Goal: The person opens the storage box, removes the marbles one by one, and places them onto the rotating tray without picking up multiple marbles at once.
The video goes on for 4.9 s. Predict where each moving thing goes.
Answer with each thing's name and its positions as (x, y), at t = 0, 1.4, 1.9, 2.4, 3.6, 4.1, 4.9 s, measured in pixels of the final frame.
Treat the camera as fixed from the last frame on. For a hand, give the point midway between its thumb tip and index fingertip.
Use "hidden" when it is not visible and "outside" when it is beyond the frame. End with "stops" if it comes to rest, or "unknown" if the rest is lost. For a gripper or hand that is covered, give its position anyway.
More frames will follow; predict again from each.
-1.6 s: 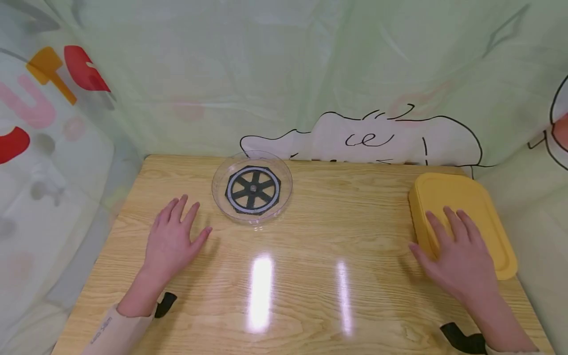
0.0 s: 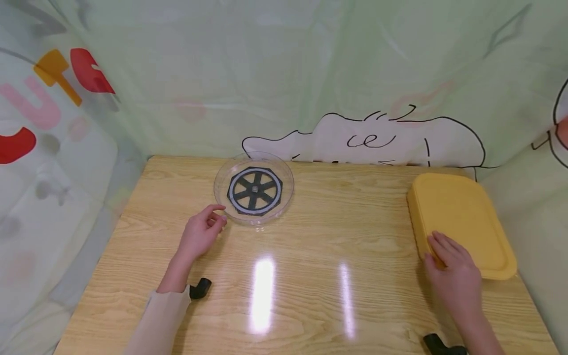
yellow storage box: (456, 230) (398, 221) (379, 214) (371, 210) stops
yellow box lid: (463, 225) (402, 216) (382, 209) (374, 205) stops
right hand: (440, 245) (385, 243) (365, 235) (355, 229) stops

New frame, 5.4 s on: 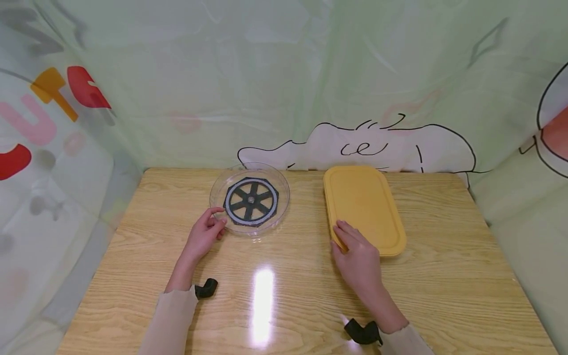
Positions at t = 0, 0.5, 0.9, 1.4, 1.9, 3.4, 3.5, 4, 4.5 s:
yellow box lid: (365, 210) (365, 210) (367, 210) (376, 206) (402, 194) (446, 219) (445, 221) (440, 228) (436, 230)

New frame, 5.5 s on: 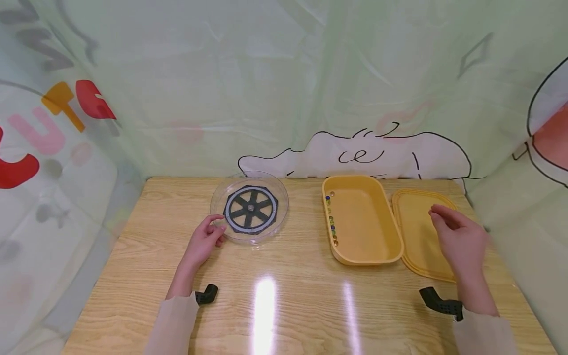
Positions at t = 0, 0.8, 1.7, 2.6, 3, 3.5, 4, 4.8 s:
clear glass marble: (332, 194) (332, 194) (332, 194) (332, 194) (332, 194) (331, 194) (329, 197) (340, 186)
right hand: (446, 210) (398, 185) (360, 185) (348, 191) (345, 193) (343, 196) (342, 197) (350, 186)

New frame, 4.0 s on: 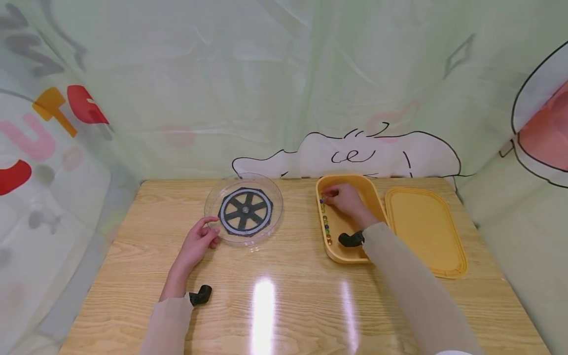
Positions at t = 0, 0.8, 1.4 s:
clear glass marble: (323, 197) (333, 185) (317, 177)
right hand: (336, 197) (343, 185) (331, 178)

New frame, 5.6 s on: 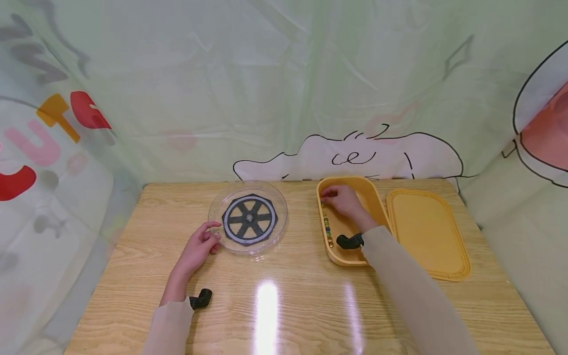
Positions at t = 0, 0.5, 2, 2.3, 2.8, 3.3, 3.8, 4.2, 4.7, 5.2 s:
blue glass marble: (322, 200) (323, 201) (326, 195) (327, 190) (317, 191) (290, 197) (266, 213) (262, 219) (262, 218) hidden
right hand: (335, 198) (334, 199) (338, 194) (338, 191) (329, 192) (303, 198) (278, 214) (275, 220) stops

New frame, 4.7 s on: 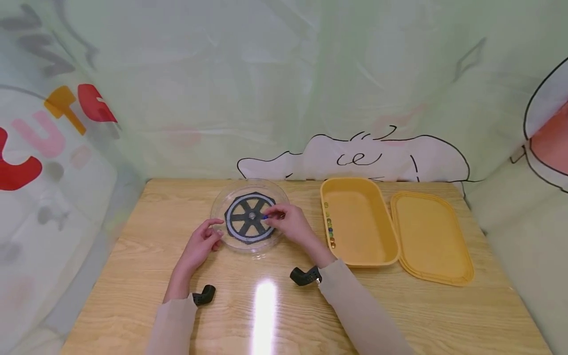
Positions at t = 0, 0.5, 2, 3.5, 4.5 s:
blue glass marble: (265, 217) hidden (241, 234) stops
right hand: (278, 218) (279, 217) (337, 186) (338, 204) (338, 201)

